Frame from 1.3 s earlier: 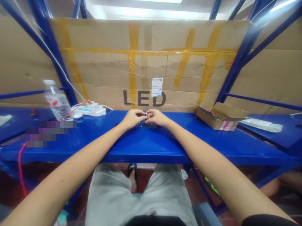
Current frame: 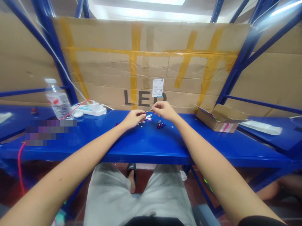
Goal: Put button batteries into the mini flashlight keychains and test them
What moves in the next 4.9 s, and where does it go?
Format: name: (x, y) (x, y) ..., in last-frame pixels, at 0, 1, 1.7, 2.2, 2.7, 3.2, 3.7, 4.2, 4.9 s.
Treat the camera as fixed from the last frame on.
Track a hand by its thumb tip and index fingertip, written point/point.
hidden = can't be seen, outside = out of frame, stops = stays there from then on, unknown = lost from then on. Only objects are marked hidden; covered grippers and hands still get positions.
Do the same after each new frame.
right hand: (153, 109)/(152, 110) (150, 116)/(150, 121) (149, 116)/(152, 118) (151, 120)/(152, 118) (151, 120)/(151, 118) (164, 118)/(163, 119) (161, 126)/(158, 127) (159, 116)/(156, 117) (146, 111)/(146, 111)

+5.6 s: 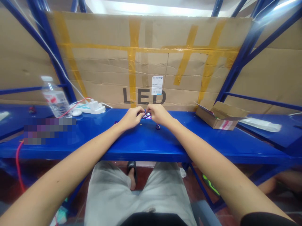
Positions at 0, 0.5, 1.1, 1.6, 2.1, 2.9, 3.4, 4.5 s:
left hand: (144, 113)/(146, 114) (144, 112)/(146, 113) (143, 112)/(146, 111) (143, 113)/(145, 111) (144, 113)/(146, 112) (147, 116)/(148, 117) (147, 117)/(150, 119) (143, 116)/(145, 117)
right hand: (151, 113)/(146, 114) (152, 110)/(147, 112) (153, 119)/(151, 118) (155, 118)/(153, 118) (148, 110)/(148, 110) (151, 116)/(152, 120) (151, 119)/(153, 118) (150, 122)/(148, 119)

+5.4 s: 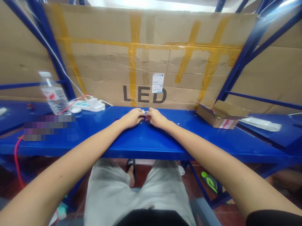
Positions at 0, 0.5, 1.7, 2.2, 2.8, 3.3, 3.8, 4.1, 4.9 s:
purple mini flashlight keychain: (144, 116) (143, 115) (144, 112) (140, 113) (140, 116) (140, 114) stops
left hand: (143, 118)/(147, 119) (142, 117)/(143, 117) (144, 114)/(142, 114) (138, 106)/(141, 107) (133, 97)/(144, 106) (131, 97)/(144, 106) stops
right hand: (148, 119)/(146, 120) (150, 116)/(148, 116) (149, 114)/(145, 114) (142, 117)/(144, 119) (139, 119)/(145, 119) (142, 116)/(140, 119) stops

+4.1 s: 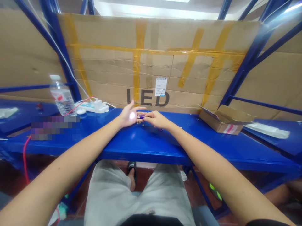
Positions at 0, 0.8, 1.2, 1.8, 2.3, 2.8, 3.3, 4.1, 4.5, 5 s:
purple mini flashlight keychain: (142, 117) (142, 116) (143, 117) (142, 117) (142, 117) (146, 117) stops
left hand: (134, 99)/(147, 109) (133, 99)/(146, 108) (134, 100)/(147, 108) (135, 100)/(147, 108) (135, 100)/(147, 109) (149, 119)/(148, 116) (147, 116)/(147, 116) (147, 114)/(146, 117) (147, 115)/(145, 118) (150, 115)/(148, 117)
right hand: (144, 118)/(144, 123) (143, 120)/(144, 124) (145, 118)/(141, 121) (145, 118)/(145, 122) (144, 119)/(143, 121) (147, 118)/(148, 118) (151, 119)/(151, 116) (152, 117)/(152, 114) (154, 116)/(153, 114) (151, 120)/(154, 119)

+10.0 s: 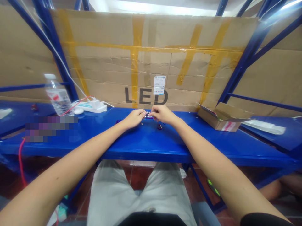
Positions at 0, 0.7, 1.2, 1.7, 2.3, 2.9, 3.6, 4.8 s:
left hand: (146, 112)/(144, 119) (147, 112)/(146, 120) (147, 115)/(147, 118) (147, 115)/(148, 117) (147, 114)/(148, 117) (147, 115)/(147, 118) (148, 116)/(146, 114) (136, 98)/(146, 109)
right hand: (150, 114)/(153, 116) (152, 114)/(151, 117) (151, 114)/(152, 118) (150, 115)/(152, 117) (149, 116)/(152, 117) (151, 117)/(152, 116) (150, 116)/(150, 117) (143, 117)/(146, 120)

